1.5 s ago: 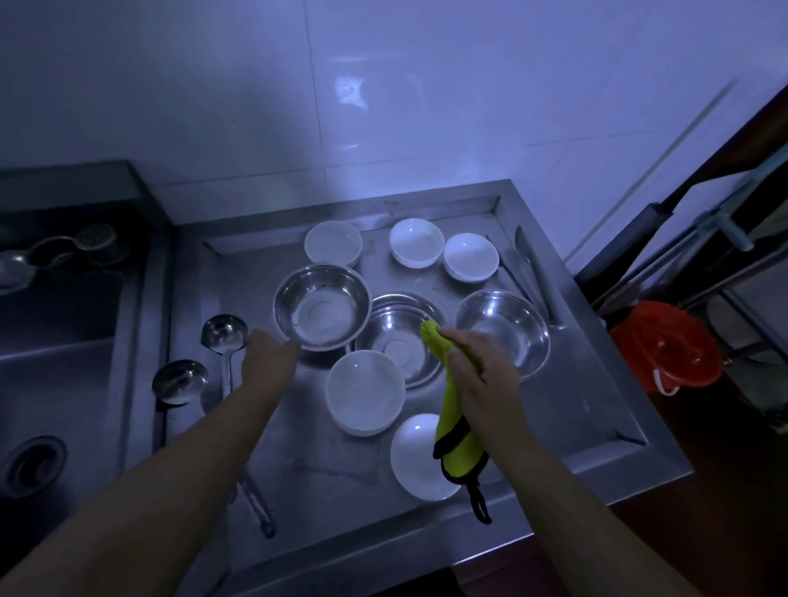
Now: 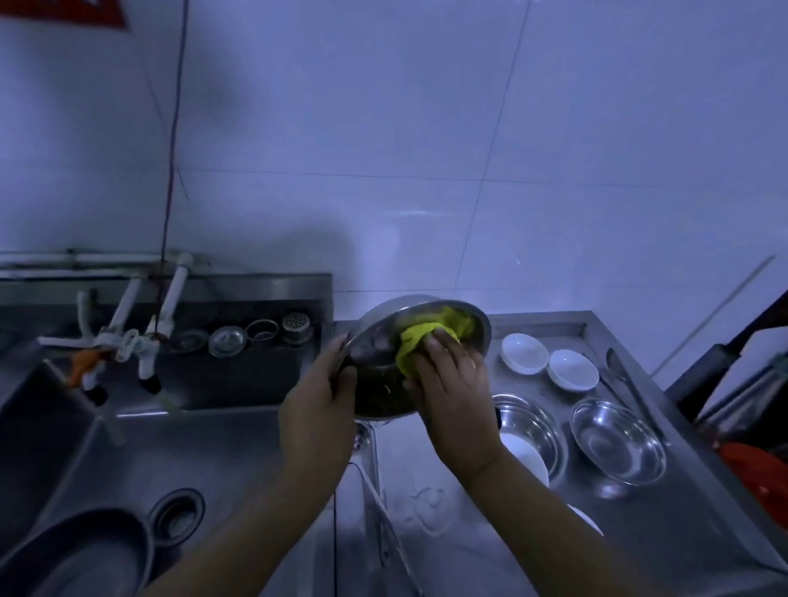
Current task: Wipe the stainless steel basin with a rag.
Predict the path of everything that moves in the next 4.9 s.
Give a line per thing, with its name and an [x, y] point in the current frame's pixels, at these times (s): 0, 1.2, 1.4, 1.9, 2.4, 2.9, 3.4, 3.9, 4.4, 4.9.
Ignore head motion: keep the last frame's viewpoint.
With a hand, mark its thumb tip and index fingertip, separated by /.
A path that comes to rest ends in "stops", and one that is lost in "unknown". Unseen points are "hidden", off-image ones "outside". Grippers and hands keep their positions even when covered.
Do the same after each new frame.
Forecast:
stainless steel basin: [410, 357] [404, 332] [412, 301] [387, 356] [400, 355] [387, 340] [377, 355] [355, 381] [350, 370] [337, 375]
yellow-green rag with black trim: [426, 341] [403, 362] [396, 354] [410, 384] [387, 399] [357, 396] [364, 407] [379, 385] [324, 409] [360, 400]
left hand: [348, 368]/[362, 331] [335, 356]/[363, 324] [366, 346]/[375, 301] [319, 351]/[354, 323] [333, 384]/[351, 367] [339, 378]/[344, 332] [349, 406]/[341, 348] [300, 399]/[315, 341] [295, 354]/[312, 324] [285, 340]/[309, 312]
right hand: [414, 372]/[419, 355] [414, 379]/[393, 366] [396, 371]/[380, 353] [414, 396]/[397, 385] [395, 417]/[377, 393] [355, 413]/[345, 393] [367, 421]/[355, 404] [387, 418]/[375, 389] [316, 425]/[301, 388] [348, 407]/[351, 371]

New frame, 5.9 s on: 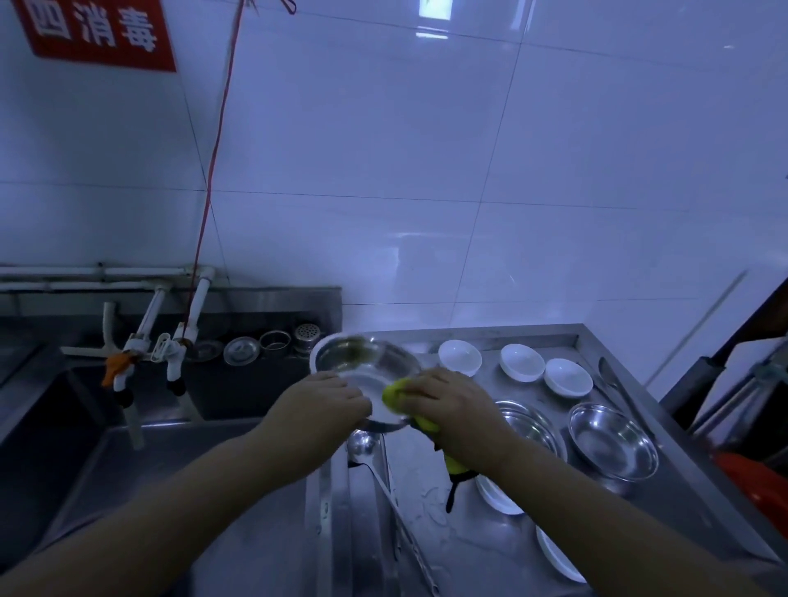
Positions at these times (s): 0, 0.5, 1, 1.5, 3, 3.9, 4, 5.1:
stainless steel basin: [368, 379] [377, 403] [396, 376] [388, 347] [385, 331] [384, 352] [383, 365] [391, 362]
yellow-green rag with black trim: [425, 418] [406, 367] [444, 395] [447, 371] [423, 360] [465, 401] [462, 407] [533, 378]
left hand: [351, 430]/[355, 431] [347, 341]/[390, 372] [367, 338]/[382, 349] [341, 328]/[371, 330] [350, 333]/[376, 329] [342, 341]/[362, 338] [350, 351]/[370, 350] [405, 379]/[403, 376]
right hand: [414, 419]/[397, 401] [386, 386]/[393, 354] [441, 326]/[423, 314] [446, 327]/[445, 298] [424, 368]/[404, 352] [458, 346]/[435, 318] [449, 351]/[428, 323] [538, 355]/[530, 334]

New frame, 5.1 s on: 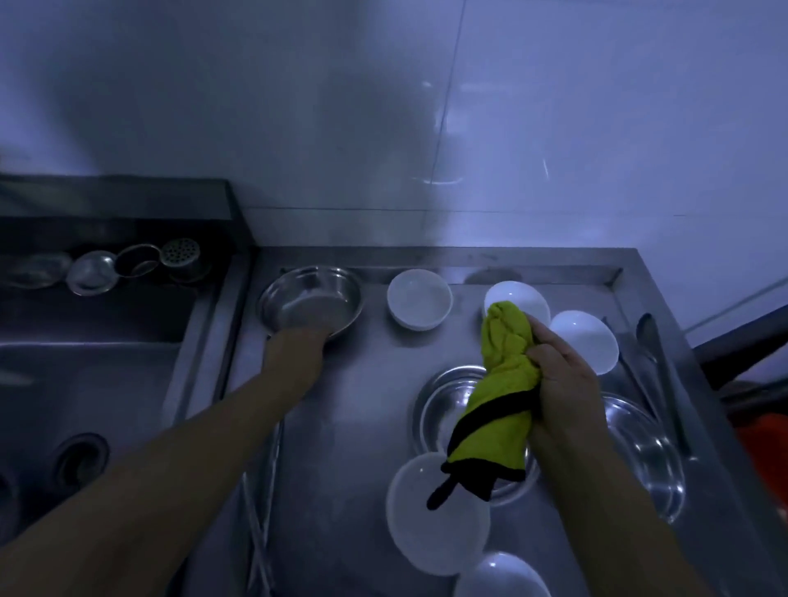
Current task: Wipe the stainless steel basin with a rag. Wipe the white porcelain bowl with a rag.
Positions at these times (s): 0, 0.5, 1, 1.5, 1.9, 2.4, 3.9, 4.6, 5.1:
yellow-green rag with black trim: [495, 400] [531, 383] [549, 399] [495, 474] outside outside hidden hidden hidden
white porcelain bowl: [420, 299] [420, 299] [427, 307] [328, 432] outside hidden hidden hidden hidden
left hand: [315, 340]/[319, 331] [378, 329]/[372, 326] [422, 329]/[410, 324] [319, 475]/[296, 435] outside unknown
right hand: [518, 355]/[512, 315] [547, 345]/[539, 306] [565, 362]/[558, 324] [516, 410]/[512, 366] outside outside unknown

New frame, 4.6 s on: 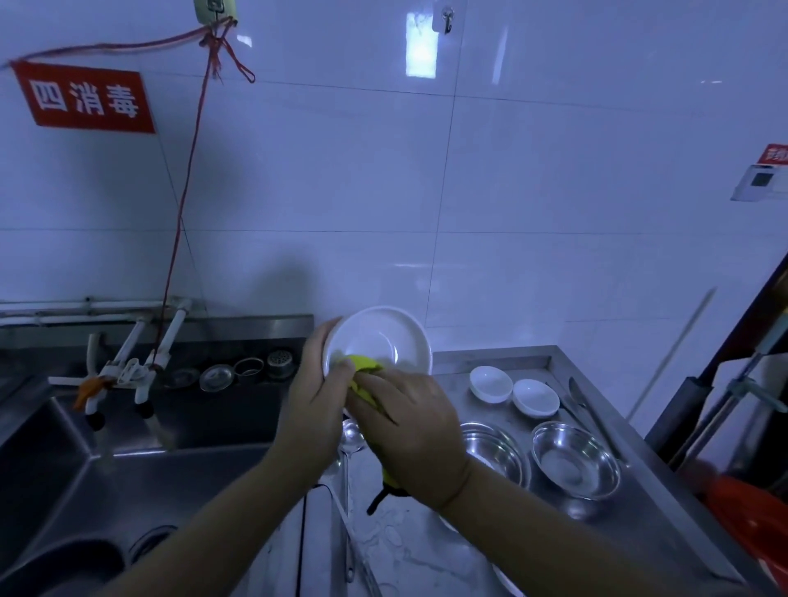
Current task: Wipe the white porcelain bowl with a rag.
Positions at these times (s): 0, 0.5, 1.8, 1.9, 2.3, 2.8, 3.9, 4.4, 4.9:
yellow-green rag with black trim: [364, 379] [363, 388] [379, 426] [379, 409] [391, 382] [423, 407] [406, 403] [379, 386] [395, 415]
white porcelain bowl: [378, 354] [375, 366] [376, 402] [367, 407] [374, 397] [388, 385] [362, 360] [357, 353] [364, 369]
left hand: [349, 358]/[354, 320] [350, 367]/[354, 336] [330, 460]/[350, 455] [335, 459]/[343, 456] [375, 404]/[394, 394] [382, 407]/[394, 388] [329, 367]/[350, 347] [358, 365]/[374, 345] [342, 369]/[355, 359]
right hand: [353, 393]/[344, 380] [357, 402]/[347, 391] [390, 445]/[369, 440] [395, 433]/[377, 415] [381, 405]/[373, 372] [422, 333]/[396, 324] [410, 383]/[389, 364] [385, 337]/[376, 310] [410, 363]/[396, 337]

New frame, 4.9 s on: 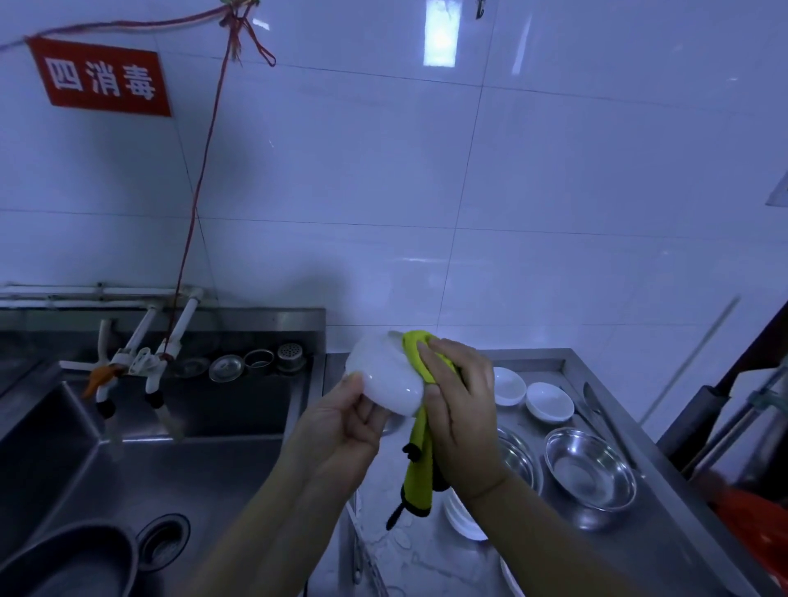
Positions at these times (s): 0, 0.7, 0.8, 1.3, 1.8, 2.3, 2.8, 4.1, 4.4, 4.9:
yellow-green rag with black trim: [420, 425] [436, 435] [443, 436] [453, 500] [430, 472] [544, 493] [674, 526] [625, 429] [622, 423] [603, 417]
white porcelain bowl: [387, 373] [394, 392] [395, 407] [398, 420] [407, 434] [461, 448] [550, 570] [529, 562] stops
left hand: [363, 373]/[377, 363] [352, 392]/[376, 377] [378, 409]/[391, 408] [390, 454]/[393, 435] [380, 428]/[392, 416] [445, 444]/[435, 445] [531, 557]/[537, 563] [531, 400]/[538, 402] [516, 390]/[505, 395] [493, 391]/[493, 387]
right hand: [437, 370]/[422, 341] [449, 366]/[428, 334] [440, 364]/[414, 338] [414, 478]/[418, 460] [421, 477]/[426, 475] [535, 459]/[536, 437] [661, 491]/[663, 470] [612, 405]/[610, 391] [612, 403]/[610, 392] [591, 394]/[589, 384]

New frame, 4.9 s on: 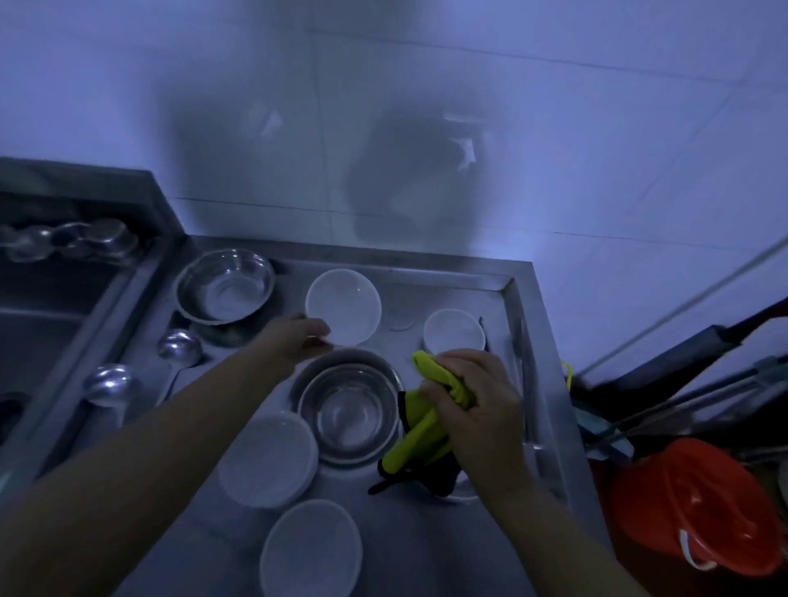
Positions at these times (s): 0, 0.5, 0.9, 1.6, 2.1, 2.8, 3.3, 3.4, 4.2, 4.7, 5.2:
yellow-green rag with black trim: [425, 425] [252, 466] outside outside outside outside outside outside outside outside outside
white porcelain bowl: [342, 308] [84, 401] outside outside outside outside outside outside outside outside outside
left hand: [327, 331]/[326, 325] [54, 474]/[14, 423] outside outside outside outside outside outside outside outside outside
right hand: [425, 380]/[429, 362] [250, 414]/[245, 396] outside outside outside outside outside outside outside outside outside

